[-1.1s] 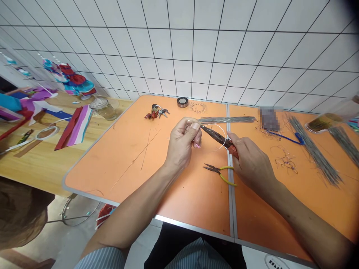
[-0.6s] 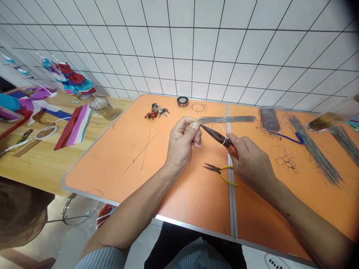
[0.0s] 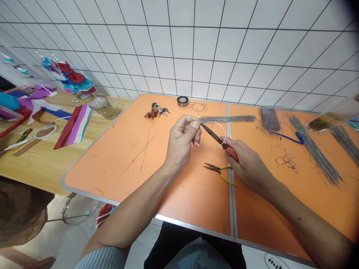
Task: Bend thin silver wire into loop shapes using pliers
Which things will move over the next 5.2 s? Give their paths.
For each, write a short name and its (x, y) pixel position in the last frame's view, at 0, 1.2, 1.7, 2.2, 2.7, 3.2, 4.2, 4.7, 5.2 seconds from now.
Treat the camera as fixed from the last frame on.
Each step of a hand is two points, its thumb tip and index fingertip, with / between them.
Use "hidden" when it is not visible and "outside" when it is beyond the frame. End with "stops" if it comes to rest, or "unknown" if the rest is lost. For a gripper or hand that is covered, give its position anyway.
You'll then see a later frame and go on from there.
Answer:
right hand: (226, 152)/(219, 141) (220, 155)/(220, 162) (220, 155)/(222, 162) (218, 157)/(217, 161) (218, 156)/(224, 165) (219, 155)/(222, 163) (218, 156)/(216, 160) (217, 154)/(218, 161) (216, 155)/(213, 157)

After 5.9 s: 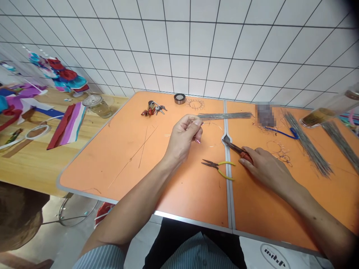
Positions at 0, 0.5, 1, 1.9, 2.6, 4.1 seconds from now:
red-handled pliers: (241, 152) (252, 158) (275, 170) stops
silver wire loop: (210, 133) (219, 151) (216, 157) (221, 153) stops
left hand: (203, 119)/(199, 127) (220, 134)/(217, 141) (221, 140)/(218, 149) (219, 148)/(221, 144) (223, 146)/(221, 143) (221, 142)/(218, 148)
right hand: (242, 158)/(243, 157) (225, 143)/(219, 144) (224, 151)/(219, 155) (226, 146)/(225, 152) (229, 143)/(228, 149) (226, 146)/(226, 150)

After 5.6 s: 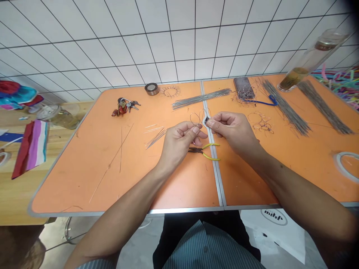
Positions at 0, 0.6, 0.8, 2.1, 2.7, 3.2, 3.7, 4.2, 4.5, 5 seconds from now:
silver wire loop: (202, 133) (199, 140) (199, 139) (199, 138) (199, 142) (195, 135) (196, 138) (189, 134) (160, 117) (129, 136)
left hand: (202, 126)/(203, 129) (202, 126)/(196, 138) (201, 124)/(195, 136) (196, 120)/(196, 128) (194, 121)/(192, 125) (190, 117)/(188, 122) (197, 126)/(194, 131) (187, 120)/(182, 124) (151, 98)/(151, 106) (120, 122)/(124, 124)
right hand: (206, 122)/(210, 129) (202, 128)/(207, 135) (200, 127)/(206, 134) (202, 127)/(205, 130) (200, 130)/(202, 133) (202, 129)/(204, 132) (202, 131)/(203, 134) (202, 126)/(204, 132) (195, 141)/(194, 144) (171, 152)/(170, 155)

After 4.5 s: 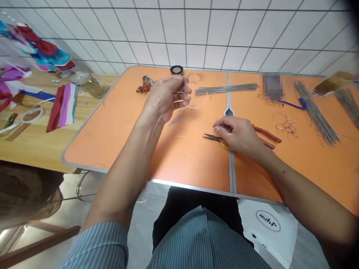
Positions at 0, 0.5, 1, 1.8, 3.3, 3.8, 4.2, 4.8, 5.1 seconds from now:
silver wire loop: (195, 95) (161, 108) (166, 115) (181, 122) (200, 128) stops
short thin silver wire piece: (182, 136) (182, 136) hidden hidden (191, 153) (202, 136) (208, 125) (207, 115) (207, 117)
left hand: (187, 75)/(185, 83) (151, 95)/(155, 98) (156, 96)/(160, 103) (185, 101)/(187, 110) (181, 152)/(185, 157) (197, 133)/(196, 132) (214, 112)/(206, 114) (210, 112)/(209, 111) (210, 114)/(210, 112)
right hand: (217, 128)/(214, 131) (189, 135)/(186, 138) (190, 138)/(179, 139) (196, 145)/(197, 148) (201, 151)/(201, 155) (214, 135)/(215, 139) (214, 132)/(217, 136) (227, 146)/(230, 144) (229, 148)/(231, 149)

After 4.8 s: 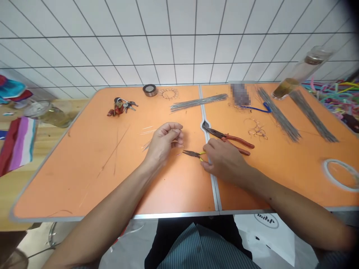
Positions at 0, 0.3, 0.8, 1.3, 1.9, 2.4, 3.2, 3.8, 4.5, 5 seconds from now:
yellow-handled needle-nose pliers: (199, 156) (197, 159) (201, 154) (203, 139) (204, 138) (204, 139) (205, 140) (204, 142) (200, 143) (200, 142)
left hand: (182, 131)/(181, 129) (181, 133)/(183, 131) (181, 130)/(183, 127) (186, 133)/(186, 134) (188, 133)/(189, 134) (189, 134)/(188, 136) (189, 133)/(189, 137) (189, 134)/(187, 139) (186, 129)/(182, 134) (188, 132)/(184, 137)
right hand: (206, 159)/(209, 157) (208, 161)/(210, 163) (202, 163)/(213, 158) (203, 141)/(201, 145) (203, 142)/(205, 145) (201, 144)/(207, 146) (203, 143)/(209, 148) (205, 142)/(215, 153) (201, 139)/(199, 153) (201, 140)/(204, 158)

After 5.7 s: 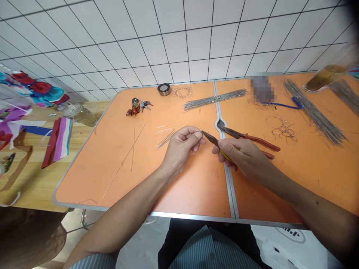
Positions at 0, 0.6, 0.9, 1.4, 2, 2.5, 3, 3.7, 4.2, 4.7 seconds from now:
yellow-handled needle-nose pliers: (219, 144) (218, 146) (218, 146) (220, 145) (222, 138) (218, 139) (225, 135) (212, 159) stops
short thin silver wire piece: (202, 132) (202, 134) (202, 134) (198, 130) (200, 143) (203, 142) (211, 146) (213, 141) (214, 137) (213, 132)
left hand: (204, 132)/(200, 137) (206, 133)/(201, 137) (207, 133)/(201, 137) (201, 129)/(198, 133) (206, 132)/(200, 133) (206, 132)/(199, 134) (197, 128)/(194, 132) (179, 117)/(175, 121) (201, 128)/(200, 134) (178, 136)/(182, 136)
right hand: (218, 140)/(216, 156) (217, 141)/(217, 160) (218, 141)/(218, 159) (218, 137)/(212, 152) (210, 149)/(214, 147) (206, 153)/(211, 149) (212, 146)/(218, 142) (209, 162)/(210, 155) (220, 134)/(218, 133) (211, 133)/(213, 140)

